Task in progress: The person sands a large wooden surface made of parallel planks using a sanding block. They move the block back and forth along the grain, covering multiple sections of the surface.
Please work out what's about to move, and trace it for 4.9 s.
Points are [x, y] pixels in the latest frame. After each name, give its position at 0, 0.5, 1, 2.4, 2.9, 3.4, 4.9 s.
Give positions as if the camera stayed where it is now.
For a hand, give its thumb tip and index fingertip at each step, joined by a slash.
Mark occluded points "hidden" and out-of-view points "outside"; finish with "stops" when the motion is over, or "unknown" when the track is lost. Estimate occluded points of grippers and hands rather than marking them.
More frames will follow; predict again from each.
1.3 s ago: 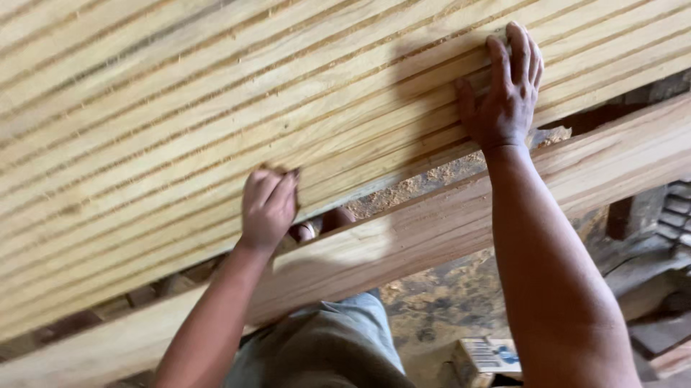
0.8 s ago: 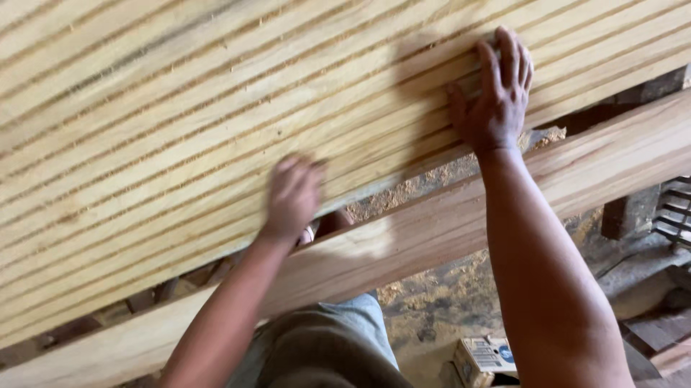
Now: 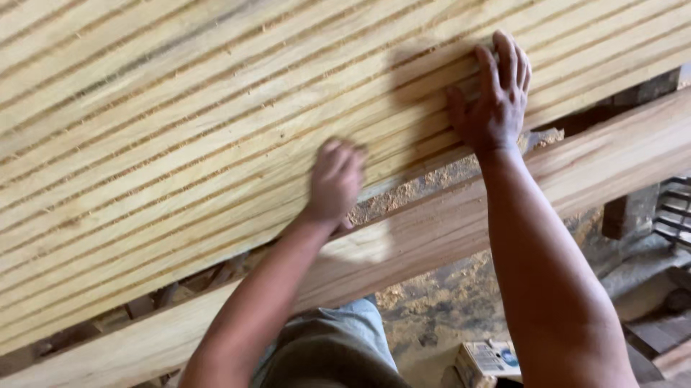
small brown folded sandpaper pad: [348, 149] [272, 178] [356, 138] [270, 175] [265, 182] [271, 175] [393, 120]
left hand: [351, 161]/[353, 160] [286, 180]/[284, 185] [356, 151]/[362, 148] [289, 172]/[294, 176] [289, 185]/[286, 191] [291, 177]/[291, 187] [390, 138]/[394, 133]
right hand: [456, 86]/[483, 49] [459, 87]/[488, 48] [458, 80]/[485, 44] [461, 85]/[491, 45] [459, 85]/[488, 47] [465, 81]/[495, 40] [469, 79]/[501, 37]

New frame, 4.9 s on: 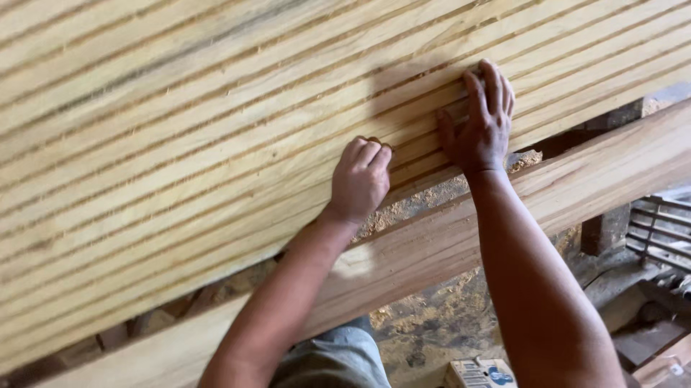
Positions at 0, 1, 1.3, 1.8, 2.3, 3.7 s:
small brown folded sandpaper pad: [374, 145] [279, 185] [299, 175] [392, 138] [283, 208] [317, 187]
left hand: [371, 163]/[375, 158] [297, 188]/[294, 186] [314, 180]/[317, 179] [388, 145]/[395, 146] [291, 215]/[291, 211] [328, 194]/[332, 191]

